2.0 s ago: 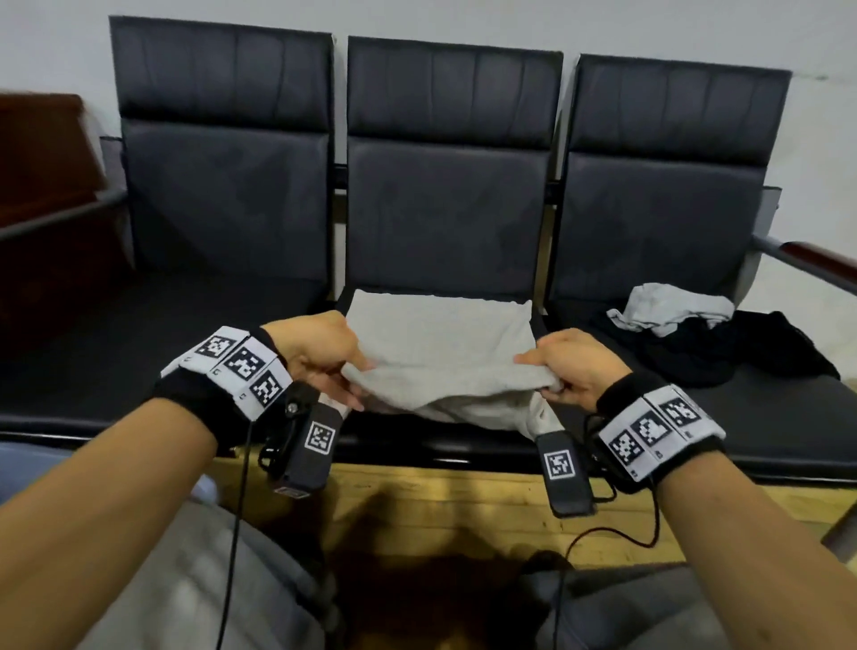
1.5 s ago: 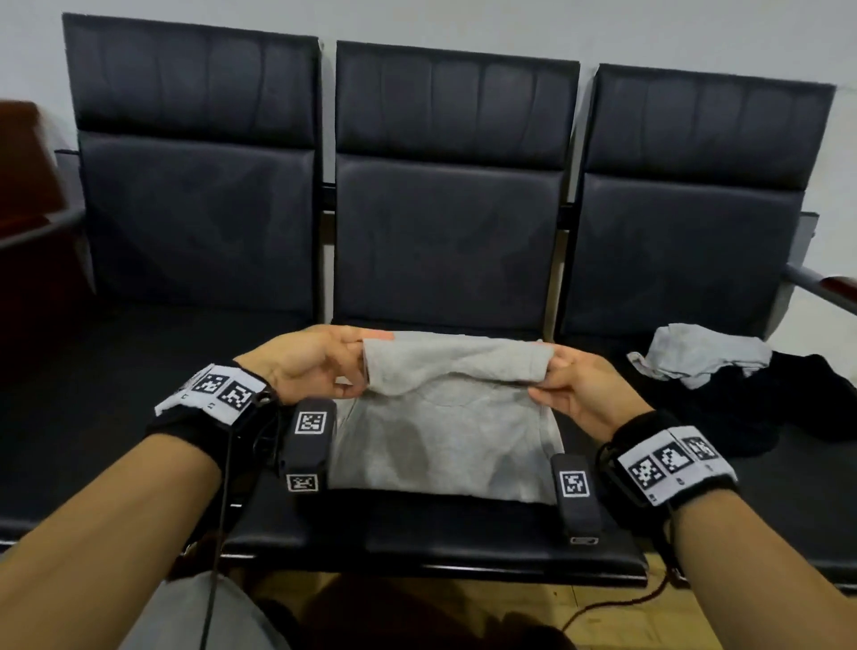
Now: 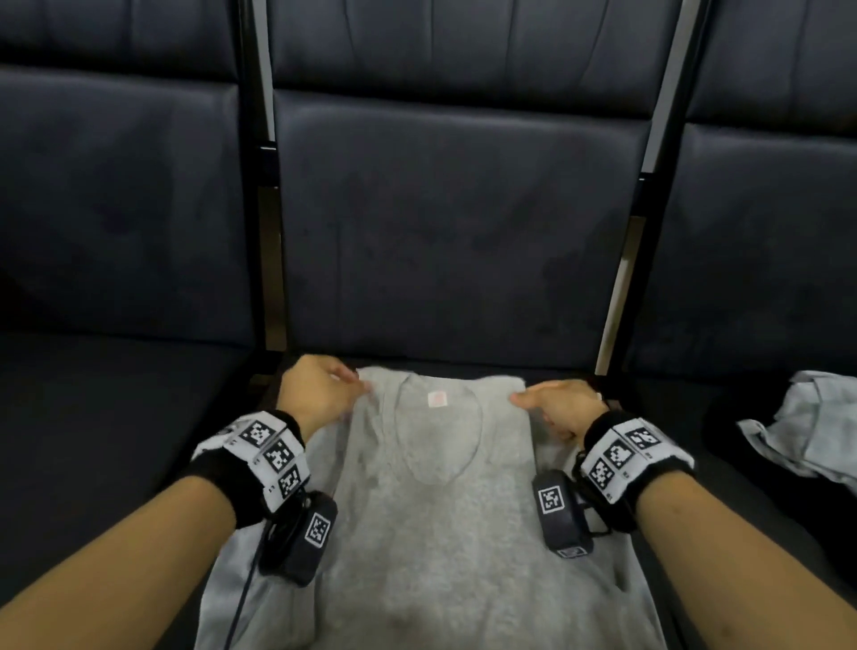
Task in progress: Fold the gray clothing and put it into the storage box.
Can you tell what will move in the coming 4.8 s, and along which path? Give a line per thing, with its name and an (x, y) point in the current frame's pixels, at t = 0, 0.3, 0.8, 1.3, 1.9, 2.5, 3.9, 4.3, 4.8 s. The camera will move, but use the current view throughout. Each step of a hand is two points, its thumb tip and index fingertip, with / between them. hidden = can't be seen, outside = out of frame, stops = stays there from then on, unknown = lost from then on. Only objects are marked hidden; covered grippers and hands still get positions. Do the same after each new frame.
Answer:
gray tank top: (435, 536) (435, 540) (437, 542) (432, 564) (431, 560) (435, 567) (435, 556) (427, 560) (422, 570)
left hand: (369, 384)/(360, 387) (348, 388)/(336, 397) (302, 505)/(301, 510) (293, 583)/(270, 564) (283, 623)/(265, 603) (226, 536)/(224, 568) (233, 550)/(198, 610) (215, 555)/(201, 572) (197, 557)/(184, 581)
right hand: (510, 397)/(521, 398) (513, 395)/(533, 414) (566, 511)/(578, 530) (635, 571)/(624, 556) (631, 616)/(641, 599) (637, 581)/(627, 576) (661, 570)/(675, 574) (630, 617)/(651, 641) (655, 588)/(662, 615)

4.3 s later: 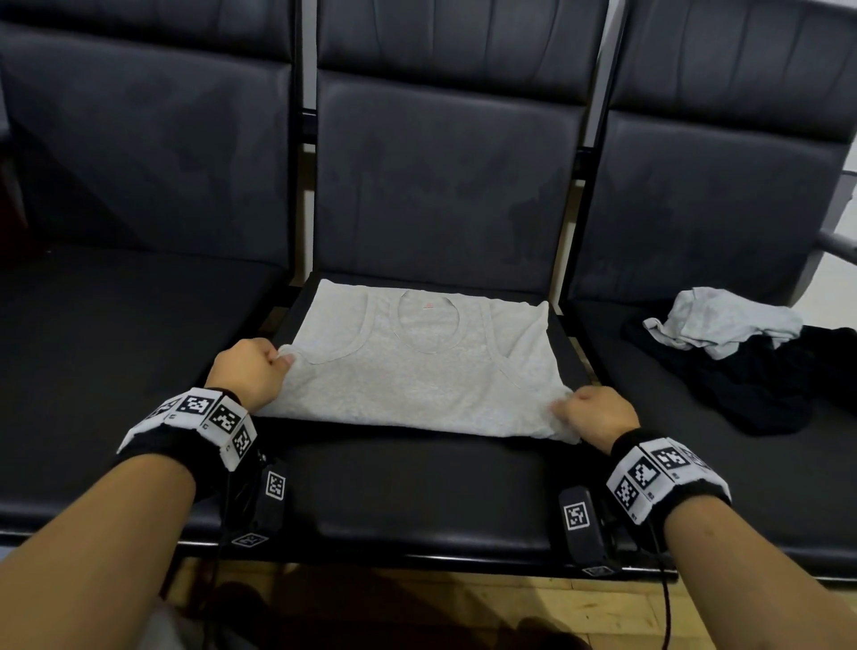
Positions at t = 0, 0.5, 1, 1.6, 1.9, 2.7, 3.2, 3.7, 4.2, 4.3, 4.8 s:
gray tank top: (426, 362) (423, 364) (427, 370) (427, 372) (429, 370) (430, 370) (431, 370) (430, 365) (423, 415) (424, 421) (424, 399)
left hand: (289, 352)/(277, 367) (280, 347)/(269, 366) (295, 376)/(251, 374) (290, 435)/(315, 416) (303, 403)/(312, 402) (276, 416)/(311, 407) (272, 420)/(315, 406) (287, 379)/(297, 392) (259, 354)/(232, 378) (247, 349)/(223, 371) (287, 323)/(281, 342)
right hand: (554, 403)/(566, 416) (569, 382)/(574, 402) (565, 401)/(593, 395) (561, 446)/(544, 427) (551, 418)/(538, 418) (559, 421)/(546, 410) (569, 431)/(548, 416) (576, 414)/(548, 413) (607, 398)/(621, 403) (610, 390)/(612, 386) (547, 358)/(551, 351)

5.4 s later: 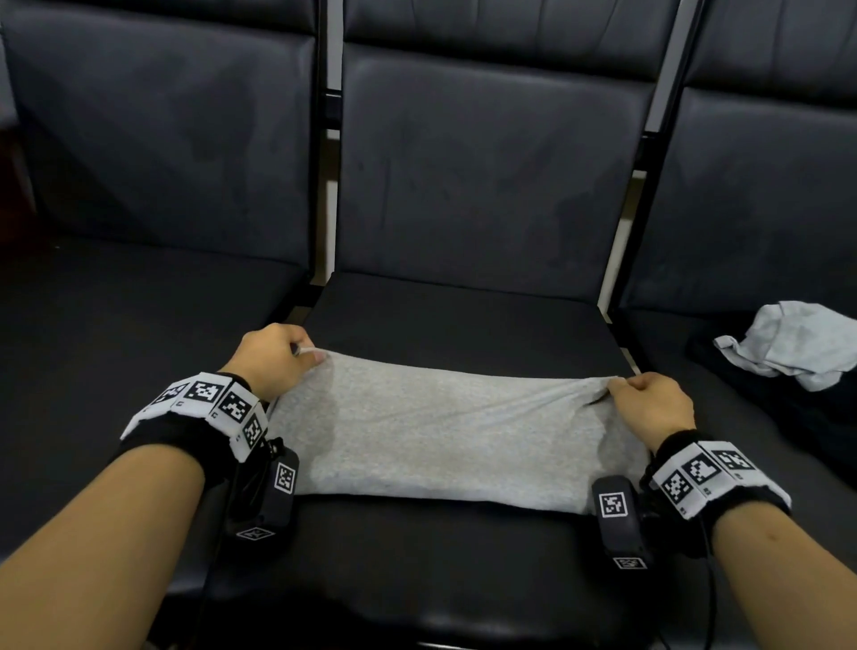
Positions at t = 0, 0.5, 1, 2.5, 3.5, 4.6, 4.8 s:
gray tank top: (453, 433) (455, 440) (451, 437) (448, 433) (459, 434) (473, 426) (467, 421)
left hand: (321, 349)/(314, 359) (364, 352)/(350, 349) (487, 444)/(483, 396) (488, 451)/(481, 398) (407, 389)/(369, 335) (369, 311)/(366, 330) (426, 321)/(427, 340)
right hand: (613, 378)/(615, 392) (627, 388)/(620, 381) (607, 409)/(613, 409) (611, 377)/(618, 383) (507, 433)/(547, 366) (393, 370)/(380, 395) (437, 331)/(389, 361)

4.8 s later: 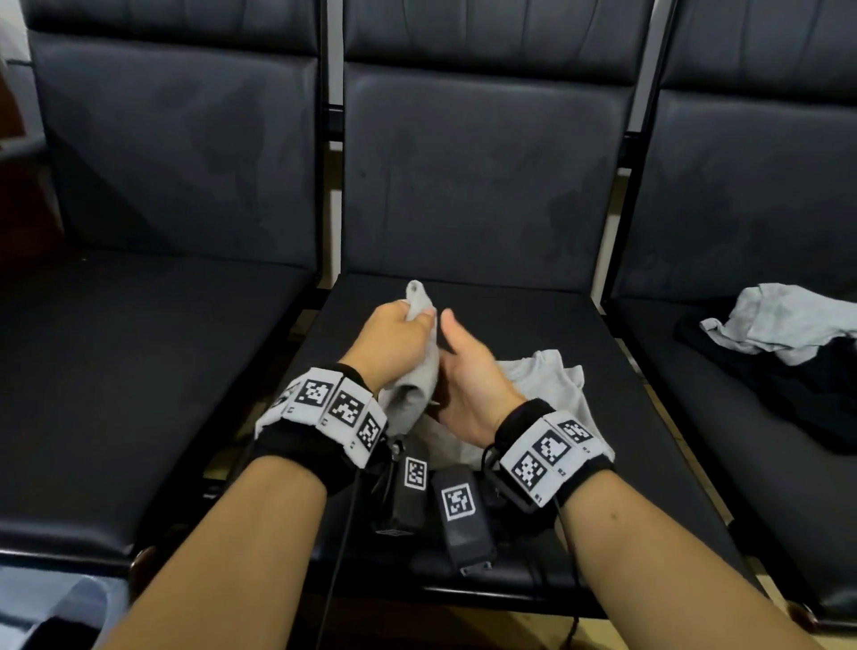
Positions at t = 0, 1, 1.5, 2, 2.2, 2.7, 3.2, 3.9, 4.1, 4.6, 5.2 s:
gray tank top: (469, 395) (502, 405) (508, 407) (506, 414) (505, 415) (506, 411) (510, 405) (504, 398) (493, 386) (118, 330) outside
left hand: (429, 307)/(430, 325) (447, 351)/(436, 365) (480, 383)/(422, 371) (520, 438)/(497, 372) (518, 445)/(495, 373) (459, 365)/(423, 383) (490, 384)/(430, 389) (470, 358)/(452, 364) (454, 338)/(439, 346) (18, 272)/(38, 272) outside
right hand: (439, 315)/(396, 346) (550, 378)/(554, 372) (569, 382)/(583, 382) (505, 395)/(520, 365) (503, 398)/(518, 369) (559, 389)/(585, 393) (555, 371)/(575, 381) (552, 363)/(556, 371) (551, 338)/(547, 329) (259, 254)/(273, 278) outside

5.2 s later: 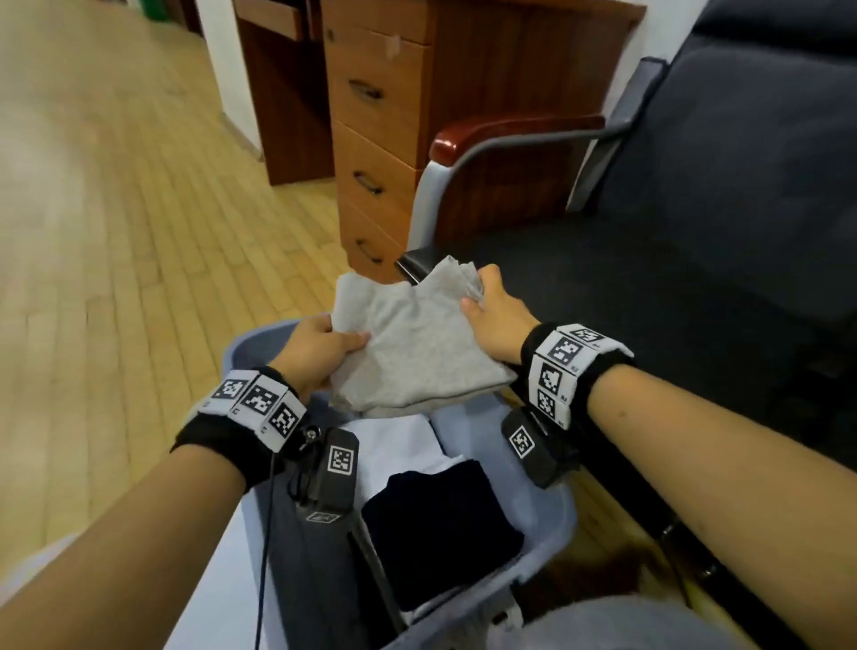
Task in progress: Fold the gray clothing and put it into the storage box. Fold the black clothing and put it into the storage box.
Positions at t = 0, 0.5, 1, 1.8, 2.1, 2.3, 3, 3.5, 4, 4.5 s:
gray tank top: (412, 343) (374, 409) (380, 441) (388, 433) (410, 431) (410, 431) hidden hidden hidden hidden
left hand: (371, 331)/(363, 329) (357, 422)/(348, 427) (349, 466)/(345, 476) (368, 437)/(365, 427) (384, 396)/(384, 396) (421, 340)/(415, 353) outside outside outside outside
right hand: (464, 296)/(473, 288) (416, 386)/(405, 367) (421, 423)/(420, 401) (416, 427)/(411, 399) (411, 398)/(396, 385) (435, 354)/(416, 340) outside outside unknown

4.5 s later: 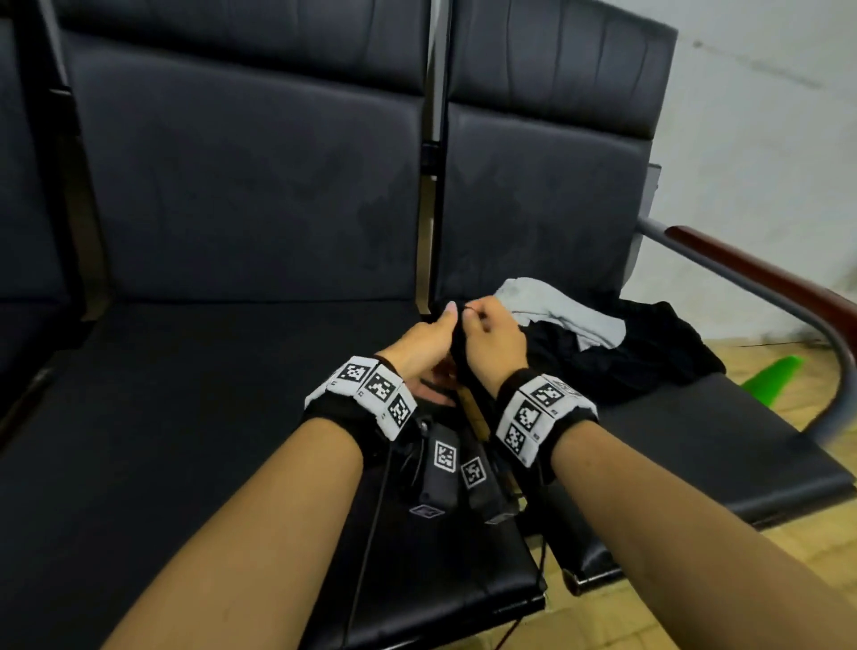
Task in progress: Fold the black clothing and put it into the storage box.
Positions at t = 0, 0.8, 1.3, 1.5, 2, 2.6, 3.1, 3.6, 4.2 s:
black garment: (536, 355) (314, 374) (341, 371) (330, 384) (260, 430) (276, 425) (235, 434) (235, 419) (228, 346)
crumpled light gray garment: (560, 311) (454, 329) (511, 301) (518, 312) (605, 293) (510, 342) stops
left hand: (459, 307)/(467, 344) (219, 328)/(218, 325) (149, 345)/(142, 328) (139, 366)/(125, 350) (32, 317)/outside (193, 294)/(184, 308) (121, 291)/(143, 316) (140, 292)/(141, 320) (91, 384)/(11, 317)
right hand: (469, 312)/(460, 316) (436, 372)/(461, 338) (516, 327)/(537, 321) (535, 337)/(551, 325) (605, 308)/(638, 284) (486, 368)/(480, 385) (506, 370)/(539, 362) (248, 477)/(264, 435) (288, 198)/(278, 195)

